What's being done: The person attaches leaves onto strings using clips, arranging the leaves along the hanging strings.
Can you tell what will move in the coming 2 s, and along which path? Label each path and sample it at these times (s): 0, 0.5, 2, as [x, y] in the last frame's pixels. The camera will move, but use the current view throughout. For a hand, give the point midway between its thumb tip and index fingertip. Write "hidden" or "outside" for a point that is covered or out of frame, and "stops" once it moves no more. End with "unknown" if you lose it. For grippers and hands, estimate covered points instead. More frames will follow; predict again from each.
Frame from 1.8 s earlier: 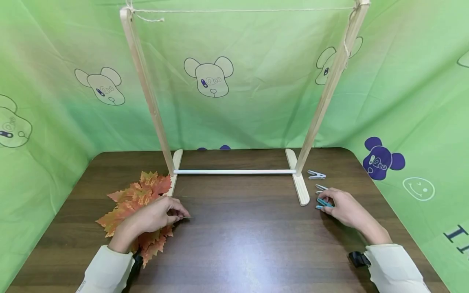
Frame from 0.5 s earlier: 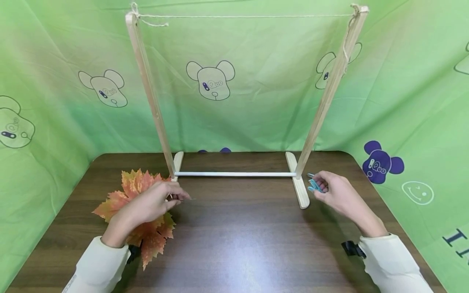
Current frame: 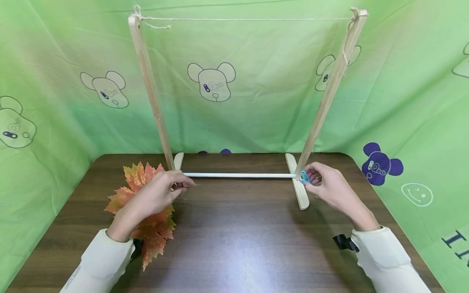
orange maple leaf: [138, 195] [150, 196] [198, 156]
turquoise clothespin: [305, 177] [296, 166] [258, 103]
left hand: [203, 188] [207, 171] [212, 107]
right hand: [317, 179] [307, 168] [271, 101]

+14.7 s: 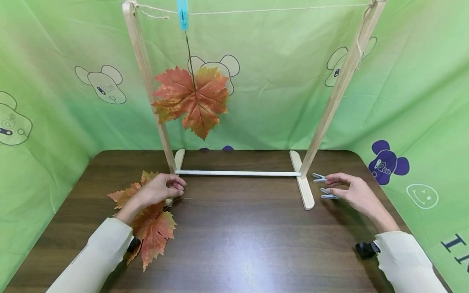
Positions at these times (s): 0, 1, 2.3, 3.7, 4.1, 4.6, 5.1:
pale gray-blue clothespin: [330, 194] [328, 194] [327, 192] [327, 187] [327, 187] [326, 184] [324, 180]

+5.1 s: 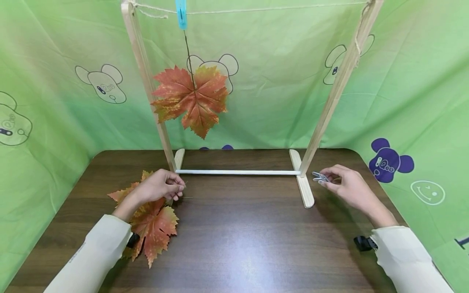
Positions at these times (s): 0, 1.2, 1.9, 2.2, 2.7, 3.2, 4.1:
orange maple leaf: [153, 224] [152, 225] [156, 225] [162, 220] [176, 206] [193, 197] [219, 171]
pale gray-blue clothespin: [323, 178] [320, 168] [314, 160] [308, 150] [300, 138] [293, 127] [281, 98]
left hand: [195, 189] [194, 186] [198, 181] [204, 177] [217, 164] [233, 151] [251, 119]
right hand: [334, 180] [329, 168] [322, 159] [317, 150] [311, 140] [305, 127] [293, 94]

